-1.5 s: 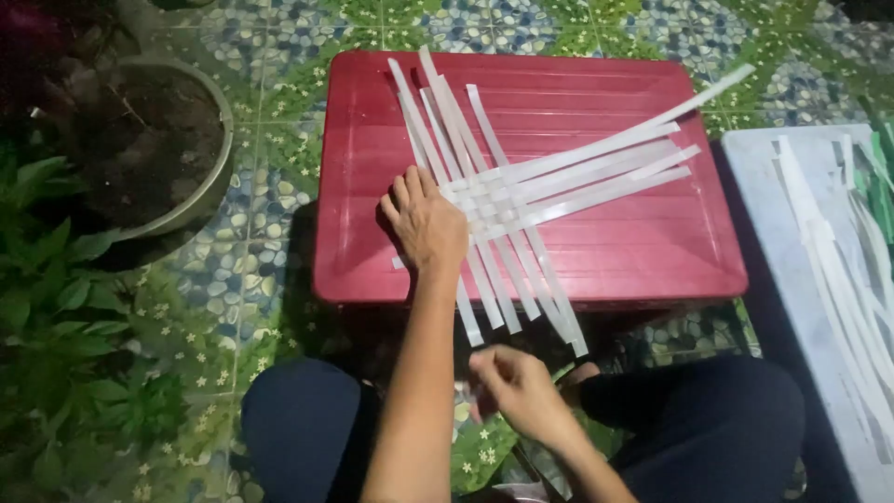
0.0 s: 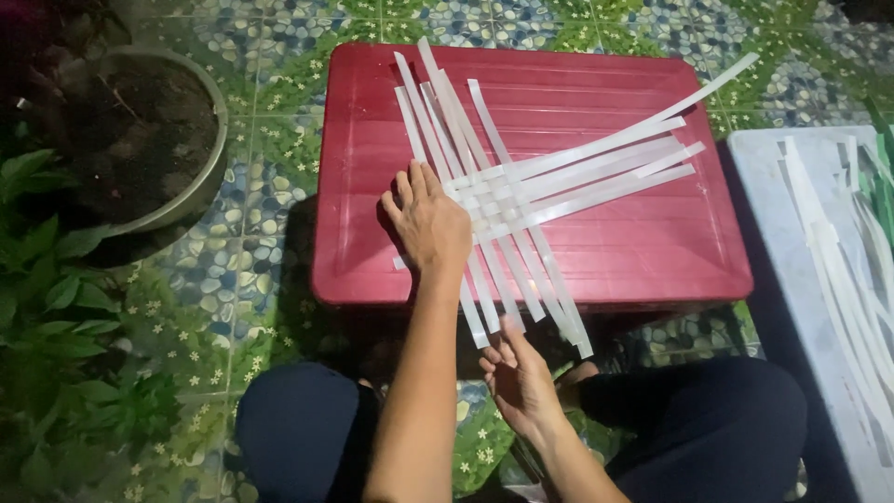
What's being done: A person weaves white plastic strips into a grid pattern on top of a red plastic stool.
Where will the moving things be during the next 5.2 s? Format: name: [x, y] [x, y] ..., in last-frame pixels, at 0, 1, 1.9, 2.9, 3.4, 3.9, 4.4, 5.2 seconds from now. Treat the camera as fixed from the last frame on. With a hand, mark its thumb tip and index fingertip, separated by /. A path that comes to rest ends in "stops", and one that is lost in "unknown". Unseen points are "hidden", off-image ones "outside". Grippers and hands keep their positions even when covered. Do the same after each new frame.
right hand: [503, 319]/[506, 341] [544, 308]/[544, 332] [518, 314]/[523, 319] [608, 296]/[630, 287] [567, 308]/[576, 286] [537, 222]/[550, 193] [479, 228]/[537, 184] [462, 233]/[519, 180]

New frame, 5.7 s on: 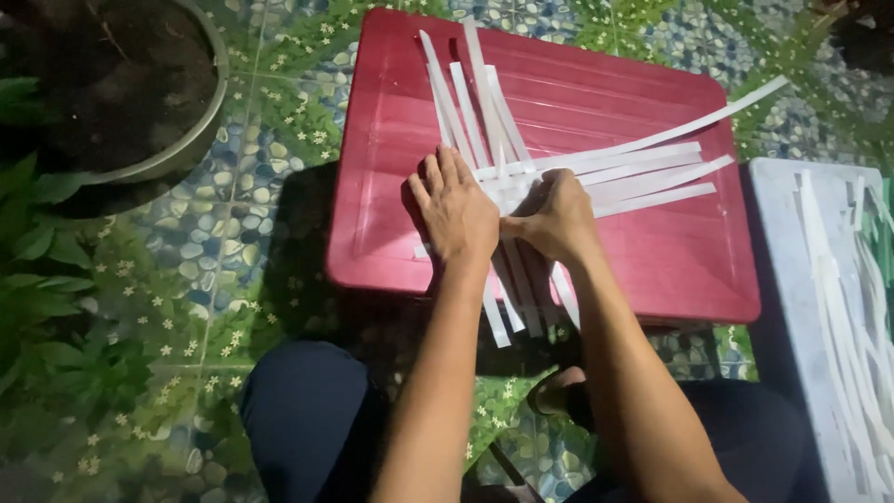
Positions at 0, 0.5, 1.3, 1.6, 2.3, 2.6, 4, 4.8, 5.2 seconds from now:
woven lattice of white plastic strips: [513, 196] [509, 193] [491, 200] [488, 203] [487, 200] [486, 202] [497, 207] stops
left hand: [467, 188]/[454, 152] [473, 194]/[448, 143] [446, 199]/[430, 151] [465, 204]/[434, 154] [446, 200]/[443, 154] [442, 201]/[439, 156] [446, 193]/[441, 155] [446, 193]/[437, 156] [445, 195]/[433, 158]
right hand: [485, 228]/[540, 188] [500, 227]/[535, 190] [471, 225]/[527, 182] [472, 220]/[535, 180] [460, 196]/[501, 152] [482, 174]/[499, 147] [483, 287]/[446, 185] [484, 288]/[448, 192] [487, 288]/[455, 197]

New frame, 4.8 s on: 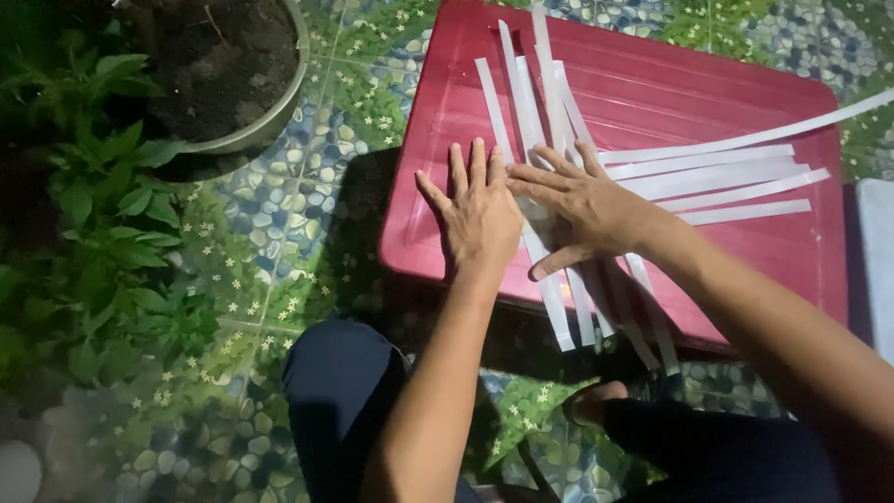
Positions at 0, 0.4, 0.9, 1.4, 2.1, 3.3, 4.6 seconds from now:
right hand: [530, 286]/[504, 186] [533, 287]/[511, 191] [536, 286]/[521, 197] [538, 283]/[528, 193] [542, 285]/[536, 190] [554, 268]/[546, 157] [547, 265]/[548, 176]

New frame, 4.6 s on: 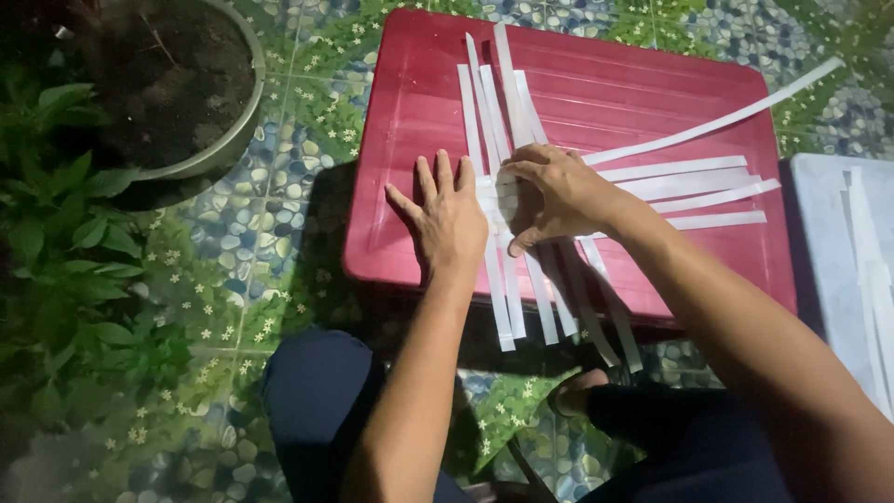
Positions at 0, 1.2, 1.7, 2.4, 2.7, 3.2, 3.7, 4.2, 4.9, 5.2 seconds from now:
left hand: [464, 196]/[464, 163] [464, 191]/[455, 155] [479, 186]/[464, 147] [474, 193]/[459, 148] [474, 192]/[459, 148] stops
right hand: [509, 259]/[503, 173] [486, 287]/[475, 173] [493, 287]/[475, 173] [487, 290]/[471, 165] [491, 286]/[476, 174] [493, 283]/[480, 175] [488, 284]/[470, 171] [493, 284]/[474, 172] [523, 261]/[500, 234] [512, 250]/[498, 243]

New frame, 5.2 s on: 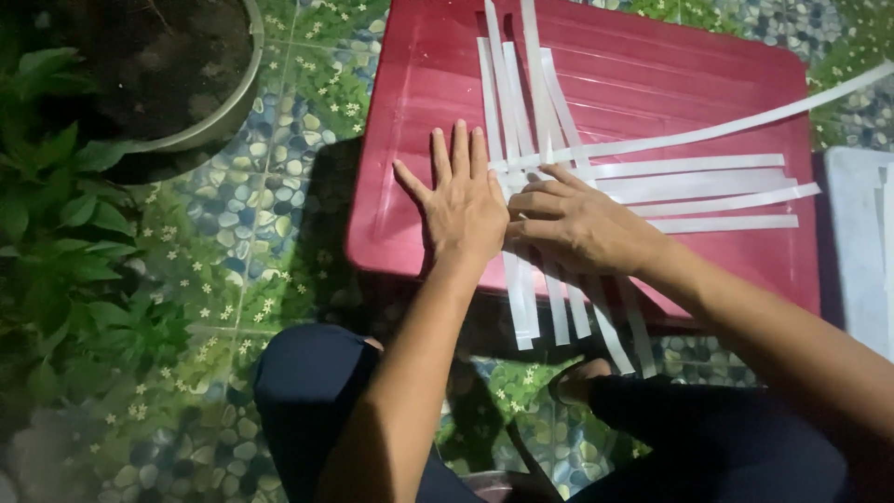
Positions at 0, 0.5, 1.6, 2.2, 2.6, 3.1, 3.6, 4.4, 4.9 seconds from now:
right hand: [525, 244]/[510, 235] [532, 240]/[515, 232] [533, 265]/[505, 160] [520, 269]/[502, 159] [548, 250]/[524, 156] [541, 251]/[518, 154] [568, 248]/[545, 151] [569, 272]/[540, 159] [574, 266]/[549, 144]

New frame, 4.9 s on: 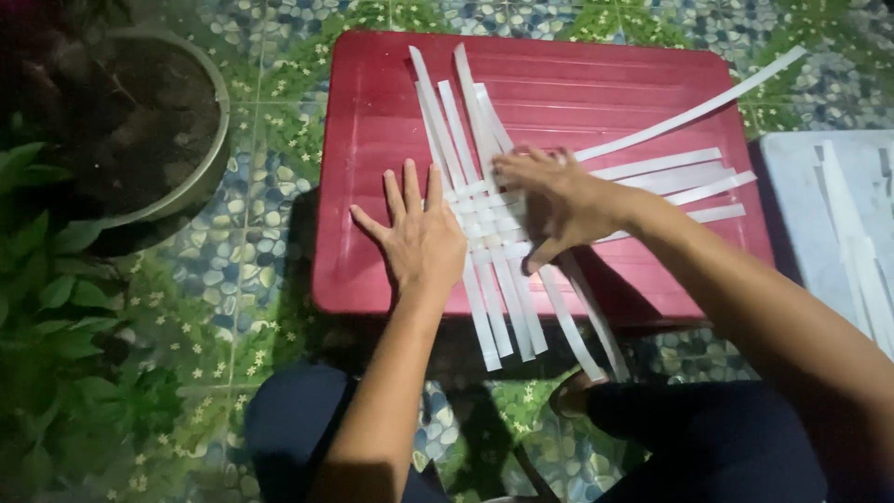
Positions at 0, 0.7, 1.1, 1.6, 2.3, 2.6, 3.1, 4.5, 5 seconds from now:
right hand: [533, 282]/[494, 170] [533, 272]/[496, 177] [527, 272]/[499, 168] [527, 269]/[513, 164] [563, 261]/[534, 172] [553, 264]/[521, 181] [583, 265]/[533, 185] [559, 279]/[521, 180] [529, 275]/[503, 183]

